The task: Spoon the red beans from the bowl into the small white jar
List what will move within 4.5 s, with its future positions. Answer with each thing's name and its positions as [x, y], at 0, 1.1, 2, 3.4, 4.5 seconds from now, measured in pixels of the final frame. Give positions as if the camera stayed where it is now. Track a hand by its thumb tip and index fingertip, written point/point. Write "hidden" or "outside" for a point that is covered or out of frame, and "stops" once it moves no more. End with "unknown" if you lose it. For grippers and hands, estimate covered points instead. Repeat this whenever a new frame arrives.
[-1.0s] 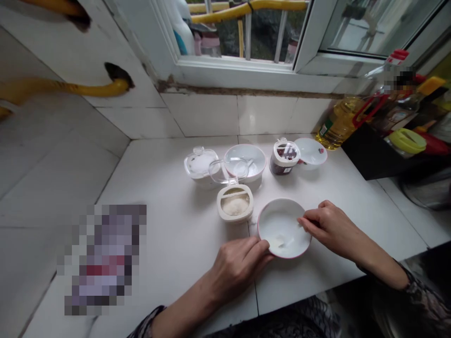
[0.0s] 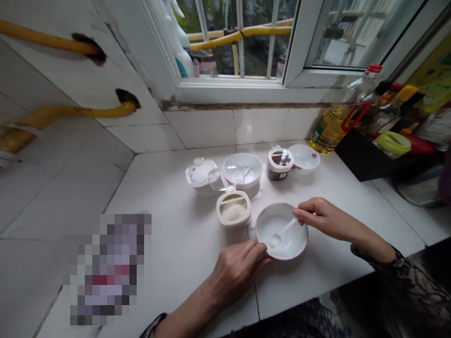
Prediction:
white plastic spoon: [284, 231] [263, 203] [281, 239] [291, 253] [309, 237]
large white bowl with pink pattern: [281, 231] [281, 232] [278, 230] [281, 231] [288, 243]
left hand: [268, 256]/[266, 253] [270, 258]/[266, 253] [266, 255]/[265, 251] [268, 254]/[265, 250] [267, 269]/[275, 267]
right hand: [292, 212]/[305, 227] [285, 195]/[288, 210] [289, 230]/[303, 239] [300, 248]/[304, 250] [321, 232]/[329, 246]

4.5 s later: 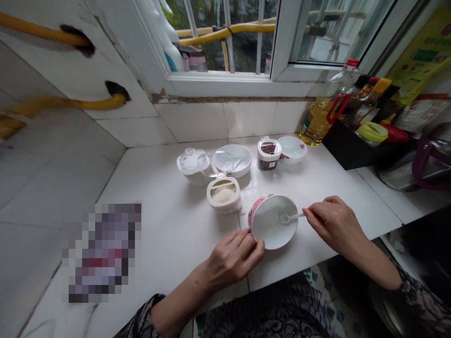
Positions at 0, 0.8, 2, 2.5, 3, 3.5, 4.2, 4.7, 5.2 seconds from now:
white plastic spoon: [293, 217] [277, 222] [244, 192] [271, 219] [298, 214] [286, 231] [277, 239] [288, 218] [282, 232]
left hand: [253, 244]/[261, 244] [257, 245]/[262, 243] [263, 238]/[255, 238] [257, 245]/[261, 243] [256, 248]/[263, 247] [259, 249]/[264, 246] [257, 248]/[263, 245] [256, 248]/[264, 246] [266, 253]/[268, 249]
right hand: [303, 210]/[311, 224] [294, 214]/[293, 231] [264, 185]/[267, 200] [286, 210]/[293, 228] [310, 209]/[317, 226] [299, 219]/[309, 237] [284, 236]/[291, 245] [298, 217]/[306, 229] [293, 224]/[299, 245]

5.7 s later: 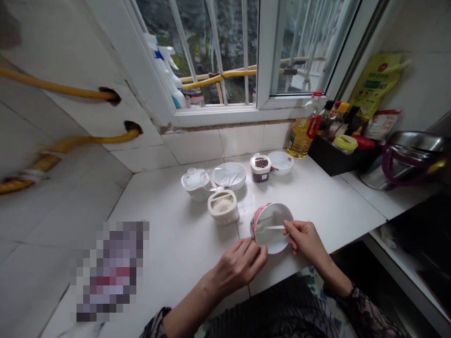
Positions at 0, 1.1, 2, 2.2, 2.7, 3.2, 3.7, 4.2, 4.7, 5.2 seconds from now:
white plastic spoon: [271, 227] [235, 200] [284, 227] [274, 240] [266, 224] [271, 244] [279, 218] [269, 239] [276, 233] [270, 226]
left hand: [260, 253]/[264, 249] [263, 243]/[253, 251] [253, 244]/[258, 244] [253, 245]/[257, 244] [254, 248]/[260, 246] stops
right hand: [282, 219]/[284, 236] [241, 200]/[251, 208] [294, 235]/[299, 251] [290, 237]/[295, 253] [277, 227]/[279, 237] [279, 240]/[282, 243] [290, 223]/[297, 233] [281, 229]/[290, 241] [284, 225]/[296, 242] [278, 218]/[281, 235]

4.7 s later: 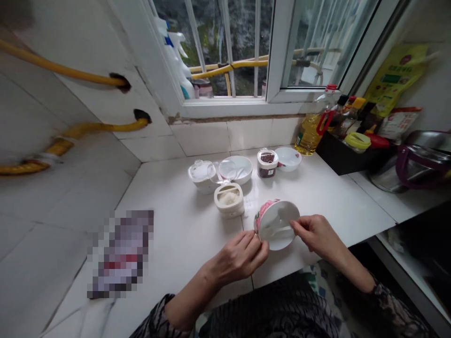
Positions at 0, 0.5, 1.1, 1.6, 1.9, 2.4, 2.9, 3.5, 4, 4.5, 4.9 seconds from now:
white plastic spoon: [282, 229] [276, 222] [277, 198] [243, 192] [255, 189] [243, 188] [240, 191] [242, 189] [280, 200] [278, 205] [276, 206]
large white bowl with pink pattern: [277, 224] [275, 222] [274, 216] [272, 218] [274, 217] stops
left hand: [261, 246]/[265, 244] [260, 244]/[265, 242] [267, 239]/[258, 241] [267, 236]/[259, 237] [267, 237]/[260, 237] [266, 238]/[261, 237] [267, 240]/[261, 233] [253, 231]/[250, 223] [206, 173]/[202, 155] [224, 202]/[234, 191] [228, 209]/[235, 199]
right hand: [290, 222]/[302, 240] [285, 215]/[286, 231] [286, 185]/[286, 203] [254, 188]/[259, 198] [269, 184]/[271, 195] [252, 181]/[258, 191] [247, 186]/[256, 194] [251, 189]/[255, 195] [292, 186]/[301, 200] [286, 193]/[298, 202] [286, 194]/[298, 203]

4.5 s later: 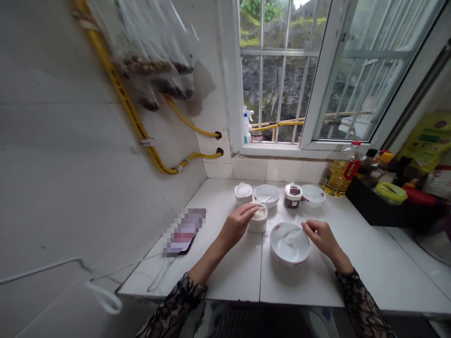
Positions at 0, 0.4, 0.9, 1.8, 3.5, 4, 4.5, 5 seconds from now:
cream jar of pale granules: [259, 218] [258, 217] [259, 217] [258, 218] hidden [258, 216] [251, 211] [243, 207]
jar of red beans: [292, 195] [292, 195] [292, 195] [292, 195] [293, 199] [307, 205] [322, 212] [324, 209]
shallow white bowl with red motif: [313, 195] [313, 195] [313, 195] [313, 197] hidden hidden [351, 237] [351, 237]
left hand: [252, 215]/[260, 209] [253, 222]/[260, 216] [252, 222]/[259, 216] [228, 209]/[230, 201] unknown
right hand: [302, 223]/[313, 236] [301, 224]/[313, 237] [301, 225]/[314, 237] [319, 201]/[327, 200] [288, 194]/[296, 180] [301, 199]/[307, 188] [311, 200]/[318, 188] [272, 195]/[275, 193]

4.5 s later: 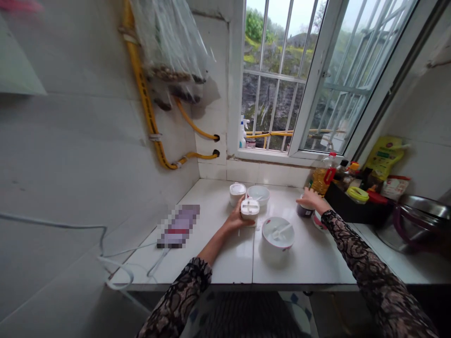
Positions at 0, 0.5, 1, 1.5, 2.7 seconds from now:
cream jar of pale granules: [244, 207] [238, 203] [233, 203] [218, 198] [223, 199]
small white lidded jar: [237, 193] [237, 193] [237, 193] [237, 194] [267, 195]
white bowl with clear spoon: [258, 194] [258, 195] [282, 197] stops
right hand: [296, 199]/[302, 190] [263, 195]/[265, 194] [282, 192]/[285, 189] [231, 199]/[233, 179] [264, 198]/[262, 189]

